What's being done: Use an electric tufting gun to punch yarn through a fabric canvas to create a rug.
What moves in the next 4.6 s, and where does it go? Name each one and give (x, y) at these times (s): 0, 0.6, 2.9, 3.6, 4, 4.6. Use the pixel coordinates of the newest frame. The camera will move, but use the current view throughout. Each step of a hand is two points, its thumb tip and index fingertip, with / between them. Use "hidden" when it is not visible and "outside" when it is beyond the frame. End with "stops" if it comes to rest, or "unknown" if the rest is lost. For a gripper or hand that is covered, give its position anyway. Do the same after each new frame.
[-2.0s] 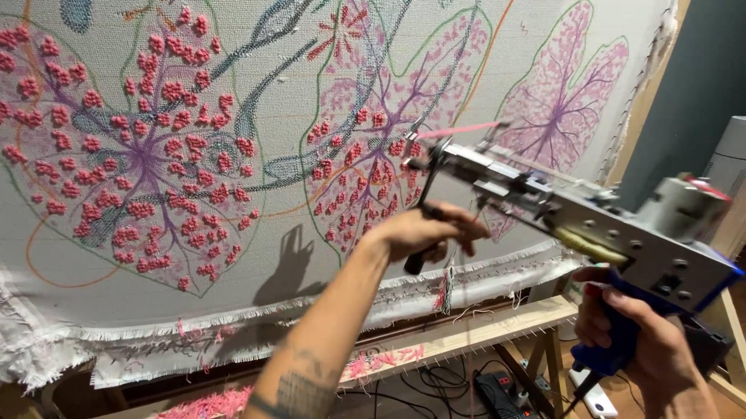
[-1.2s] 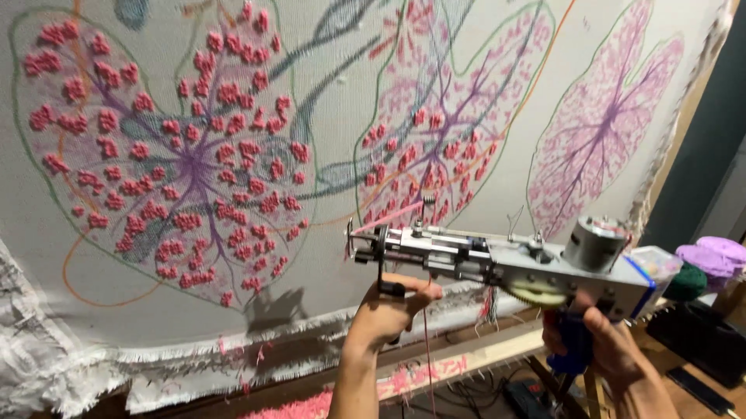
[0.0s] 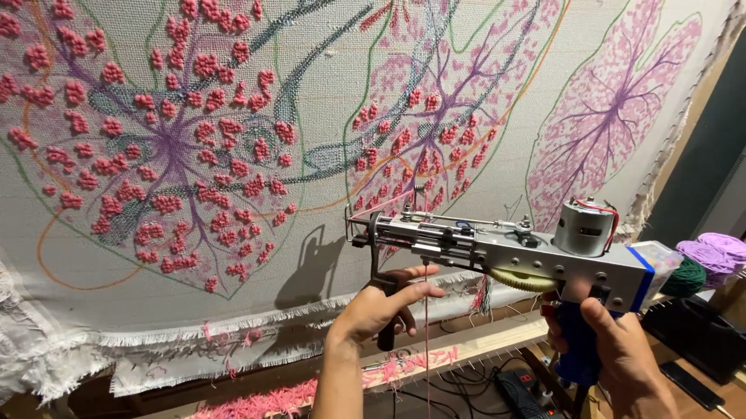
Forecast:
silver tufting gun with blue handle: (525, 256) (538, 255) (388, 161) (523, 166) (630, 178) (627, 152)
pink yarn strand: (427, 320) (440, 317) (594, 96) (387, 339) (457, 304) (464, 288)
left hand: (427, 287)/(436, 271) (436, 284)/(440, 275) (253, 258)/(280, 243) (372, 232)/(392, 230) (465, 216)/(465, 223) (484, 201)/(468, 206)
right hand: (594, 300)/(565, 292) (613, 304)/(568, 294) outside (696, 300)/(562, 264) (681, 274)/(637, 278) (666, 257)/(631, 244)

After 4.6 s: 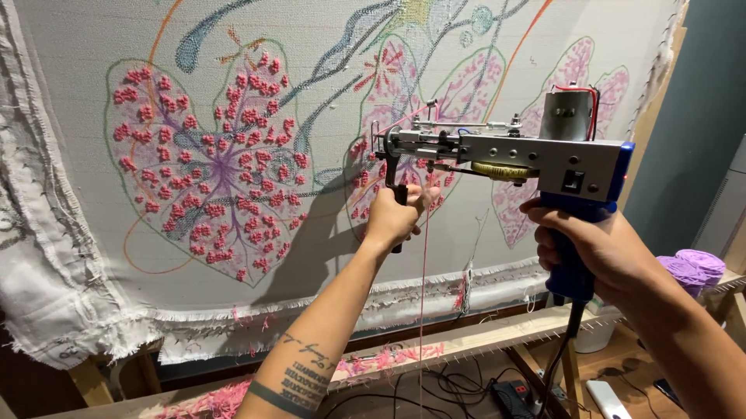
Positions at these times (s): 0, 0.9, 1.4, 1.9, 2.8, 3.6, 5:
silver tufting gun with blue handle: (519, 152) (466, 148) (471, 128) (503, 136) (501, 144) (470, 129) (532, 137)
pink yarn strand: (424, 250) (408, 240) (407, 233) (413, 236) (411, 240) (403, 237) (422, 239)
left hand: (436, 190)/(431, 198) (422, 185)/(414, 183) (422, 170)/(423, 170) (426, 177)/(434, 181) (427, 198)/(433, 199) (407, 189)/(426, 169) (446, 193)/(445, 200)
right hand: (541, 214)/(527, 211) (459, 204)/(471, 207) (469, 185)/(481, 192) (510, 199)/(501, 193) (511, 206)/(499, 202) (463, 186)/(477, 196) (544, 204)/(528, 197)

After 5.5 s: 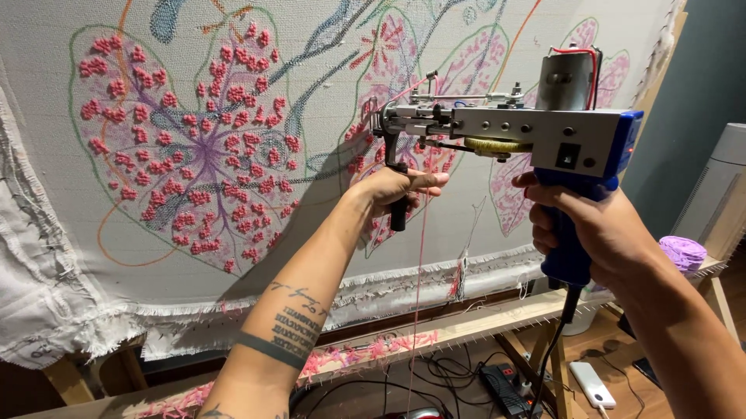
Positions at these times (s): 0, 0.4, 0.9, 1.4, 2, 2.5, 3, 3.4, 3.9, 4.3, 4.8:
silver tufting gun with blue handle: (519, 126) (481, 117) (484, 105) (515, 108) (547, 125) (584, 133) (579, 144) (565, 150) (548, 145) (531, 138) (498, 123)
pink yarn strand: (422, 233) (410, 228) (418, 216) (412, 219) (429, 229) (466, 214) (468, 218) (462, 219) (443, 233) (435, 234) (423, 229)
left hand: (443, 180)/(444, 184) (427, 155)/(429, 161) (419, 142)/(429, 149) (429, 149)/(443, 153) (451, 186)/(451, 192) (441, 153)/(416, 174) (374, 98)/(374, 86) (358, 68)/(360, 81) (448, 186)/(454, 176) (446, 189)/(451, 192) (427, 159)/(433, 163)
right hand: (532, 191)/(520, 187) (488, 179)/(483, 181) (486, 163)/(485, 169) (529, 173)/(513, 169) (572, 194)/(548, 190) (594, 207)/(559, 195) (588, 218)/(556, 204) (579, 224)/(549, 213) (560, 210)/(536, 202) (546, 202)/(529, 198) (506, 182)/(500, 184)

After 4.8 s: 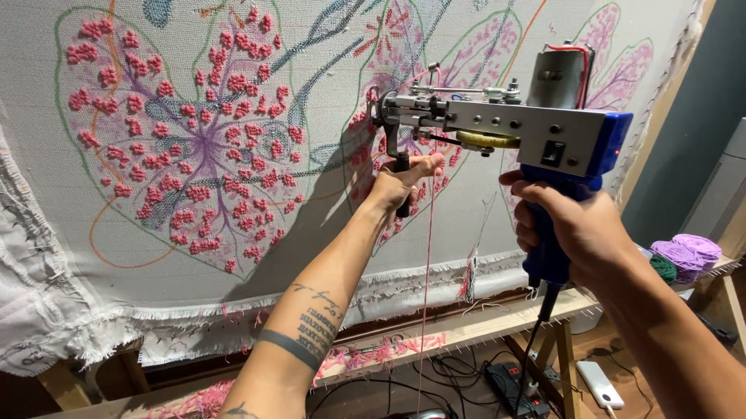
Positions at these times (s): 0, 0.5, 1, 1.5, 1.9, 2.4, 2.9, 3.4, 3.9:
silver tufting gun with blue handle: (513, 122) (503, 106) (509, 103) (563, 126) (602, 133) (595, 151) (565, 141) (529, 128) (498, 111)
pink yarn strand: (430, 233) (408, 226) (418, 221) (428, 227) (460, 220) (471, 228) (448, 238) (429, 235) (423, 227)
left hand: (435, 159)/(440, 163) (431, 145)/(437, 144) (431, 151)/(436, 153) (445, 175)/(454, 178) (456, 166)/(440, 179) (379, 112)/(375, 107) (440, 188)/(441, 183) (447, 186)/(449, 190) (432, 158)/(435, 159)
right hand: (523, 187)/(515, 188) (503, 172)/(512, 177) (519, 167)/(511, 169) (579, 198)/(557, 201) (614, 210)/(573, 203) (619, 233)/(583, 218) (586, 211)/(559, 204) (550, 197)/(536, 195) (503, 174)/(503, 179)

